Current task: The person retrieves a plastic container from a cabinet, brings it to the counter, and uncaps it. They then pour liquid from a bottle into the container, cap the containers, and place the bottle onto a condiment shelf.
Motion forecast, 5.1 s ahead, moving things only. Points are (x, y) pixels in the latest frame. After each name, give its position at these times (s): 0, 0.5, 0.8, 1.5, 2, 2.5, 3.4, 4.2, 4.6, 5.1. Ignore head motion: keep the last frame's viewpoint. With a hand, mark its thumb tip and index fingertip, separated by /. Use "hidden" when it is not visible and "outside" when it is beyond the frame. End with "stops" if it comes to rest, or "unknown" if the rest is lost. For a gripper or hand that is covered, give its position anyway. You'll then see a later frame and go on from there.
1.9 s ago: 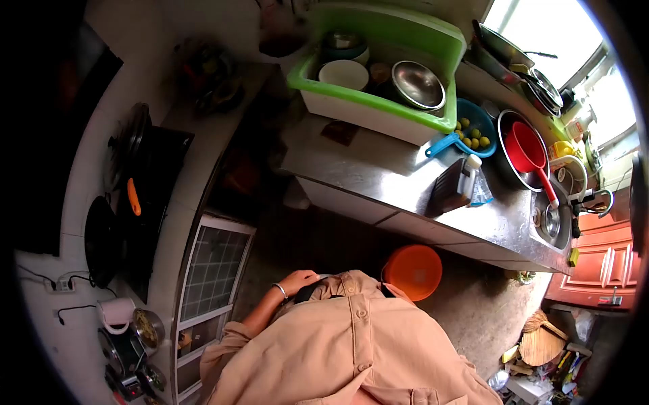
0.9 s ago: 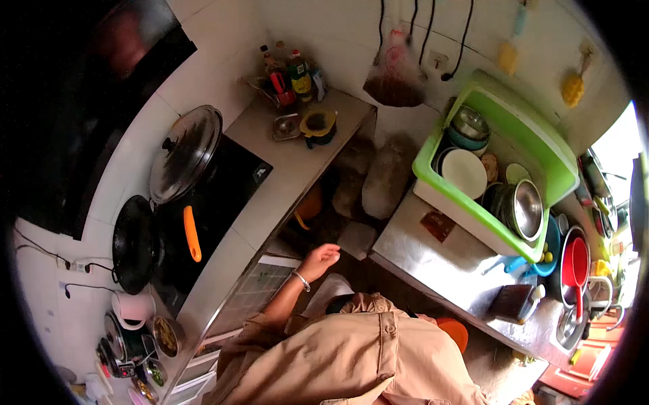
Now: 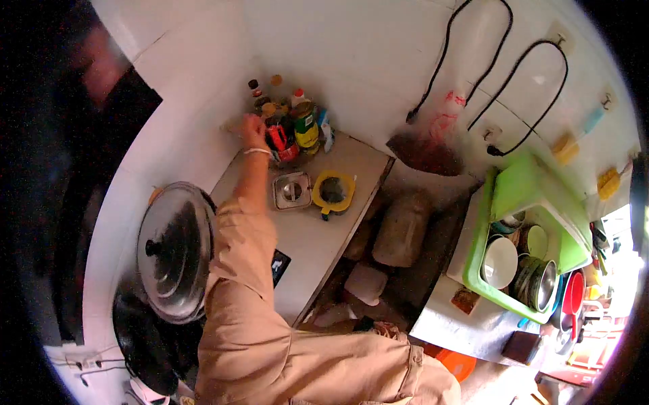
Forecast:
clear bottle with green label: hidden (240, 130) (243, 130) (227, 95) (489, 335) outside (481, 394) (505, 342) stops
translucent bottle cap: hidden hidden hidden hidden (503, 248) (502, 402) (500, 361) (448, 332) (468, 323) (480, 313)
left hand: (246, 116)/(250, 116) (230, 128)/(234, 129) (235, 124)/(242, 128) (224, 75)/(207, 75) (495, 289)/(500, 259) outside/(505, 399) (496, 374)/(503, 357) (444, 339)/(452, 326) (463, 329)/(472, 317) (469, 322)/(486, 308)
right hand: (428, 326)/(425, 331) (426, 321)/(423, 325) (425, 321)/(422, 325) (423, 324)/(419, 327) (451, 381)/(486, 340) outside/(450, 394) (458, 400)/(481, 384) (488, 337)/(508, 333) (488, 350)/(510, 342) (528, 358)/(537, 360)

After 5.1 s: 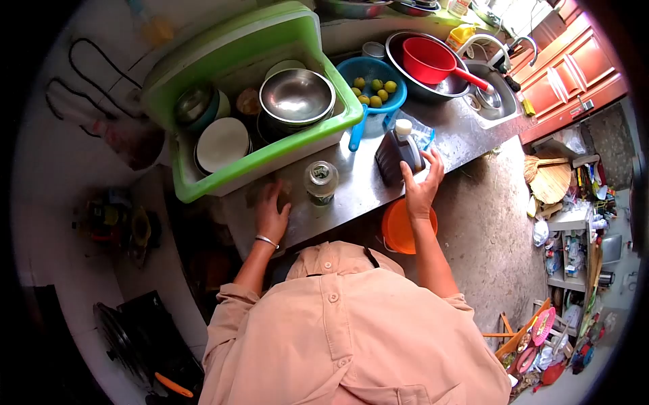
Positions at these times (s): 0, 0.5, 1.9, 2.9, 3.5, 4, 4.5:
plastic jug of dark sauce: (399, 155) (392, 167) (397, 170) (391, 172) stops
white screw cap: (404, 128) (392, 141) (395, 161) (392, 165) (391, 167) stops
left hand: (287, 204)/(278, 180) (317, 210)/(309, 205) (404, 169)/(399, 161) (402, 174)/(393, 159) (401, 165)/(391, 162) (403, 185)/(405, 164) (403, 173)/(396, 161)
right hand: (404, 164)/(424, 153) (409, 162)/(413, 170) (416, 157)/(405, 163) stops

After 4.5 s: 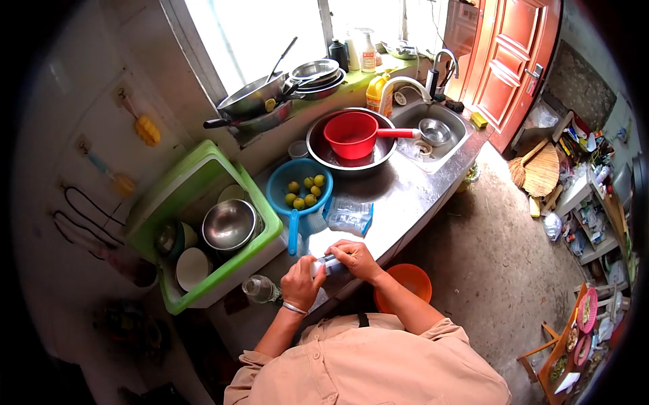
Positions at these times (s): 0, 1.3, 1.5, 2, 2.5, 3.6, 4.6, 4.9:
plastic jug of dark sauce: (332, 265) (329, 265) (330, 265) (329, 266) (327, 271) (319, 277) (320, 272) (319, 272)
left hand: (324, 267)/(313, 259) (321, 270)/(310, 261) (315, 294)/(308, 280) (307, 329)/(306, 320) (342, 285)/(306, 256) (341, 280)/(322, 258) (339, 279)/(318, 255) (338, 279)/(317, 257)
right hand: (333, 249)/(330, 256) (332, 249)/(329, 257) (332, 248)/(329, 256) (333, 246)/(329, 251) (321, 251)/(325, 246) (311, 286)/(295, 277) (314, 278)/(294, 265) (314, 277)/(296, 267)

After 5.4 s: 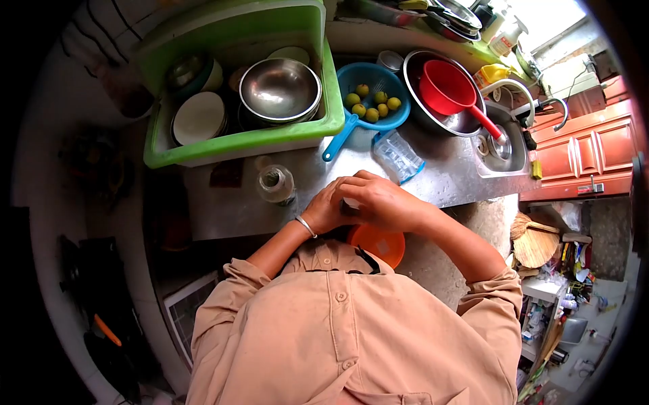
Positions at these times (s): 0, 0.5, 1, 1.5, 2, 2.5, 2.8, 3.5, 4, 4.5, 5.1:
plastic jug of dark sauce: (354, 209) (353, 206) (354, 206) (352, 208) (369, 203) (366, 203) (364, 203) (367, 199) (365, 202) (364, 202) (376, 202)
white screw cap: (351, 201) (353, 198) (351, 197) (350, 200) (322, 175) (326, 190) stops
small white inner seal plug: hidden hidden hidden hidden (353, 197) (354, 198) (353, 198) (355, 197) (355, 195) (354, 196) (336, 177)
left hand: (362, 219)/(359, 186) (361, 219)/(357, 183) (362, 220)/(359, 187) (361, 221)/(358, 187) (362, 223)/(357, 180) (351, 222)/(346, 178) (350, 222)/(347, 182) (350, 197)/(353, 182) (356, 191)/(355, 186) (353, 190)/(350, 184) (334, 174)/(331, 173)
right hand: (351, 220)/(342, 198) (351, 214)/(340, 194) (352, 208)/(344, 194) (351, 211)/(342, 195) (353, 161)/(345, 151) (354, 171)/(346, 167) (362, 199)/(355, 181) (367, 206)/(380, 193) (372, 183)/(381, 196) (374, 182)/(381, 196) (379, 224)/(403, 179)

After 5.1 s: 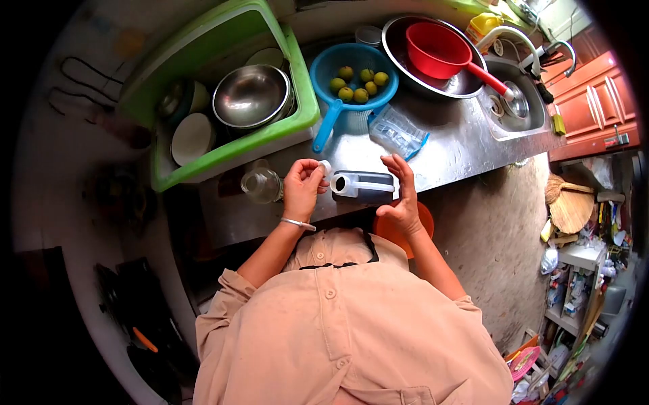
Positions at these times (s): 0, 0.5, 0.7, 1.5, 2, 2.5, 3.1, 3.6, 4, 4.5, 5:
clear bottle with green label: (264, 185) (264, 185) (264, 185) (277, 190) (300, 191) (300, 188) (303, 185) (299, 182) (299, 183) (294, 185) (286, 189)
plastic jug of dark sauce: (364, 187) (363, 189) (364, 189) (365, 190) (364, 190) (365, 189) (366, 188) (366, 185) (369, 178) (370, 175) (364, 173)
small white inner seal plug: (324, 168) (336, 155) stops
left hand: (321, 165)/(319, 165) (326, 167)/(323, 161) (315, 197)/(313, 192) (299, 196)/(280, 175) (292, 212)/(281, 183) (291, 205)/(283, 175) (295, 200)/(286, 174) (295, 196)/(284, 172) (298, 198)/(287, 174) stops
right hand: (370, 211)/(392, 158) (365, 217)/(371, 164) (362, 215)/(371, 163) (365, 210)/(368, 174) (365, 211)/(367, 174) (365, 210)/(367, 174) (366, 208)/(368, 173) (366, 204)/(368, 168) (370, 201)/(371, 165) (379, 195)/(378, 158) (378, 192)/(373, 154)

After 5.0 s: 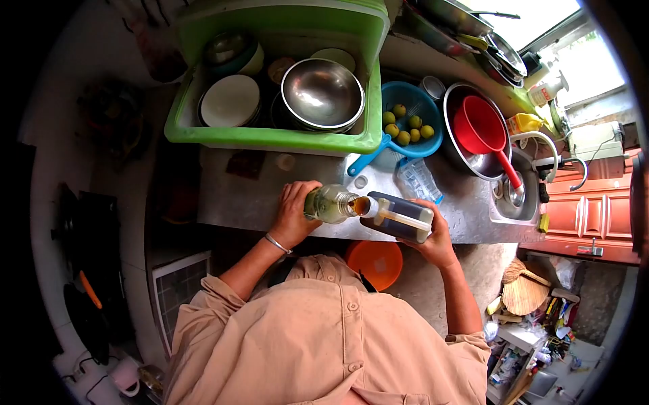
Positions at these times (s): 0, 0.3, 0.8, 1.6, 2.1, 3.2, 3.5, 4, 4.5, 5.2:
clear bottle with green label: (329, 205) (326, 205) (321, 206) (318, 210) (316, 214) (312, 217) stops
plastic jug of dark sauce: (398, 217) (396, 217) (392, 220) (389, 226) (386, 230) (381, 232) stops
left hand: (320, 214)/(320, 187) (318, 214)/(317, 187) (315, 214)/(312, 188) (311, 220)/(309, 194) (309, 224)/(307, 198) unknown
right hand: (401, 236)/(411, 203) (400, 237)/(410, 203) (395, 240)/(406, 205) (393, 246)/(405, 211) (391, 253)/(404, 216) (388, 255)/(400, 218) stops

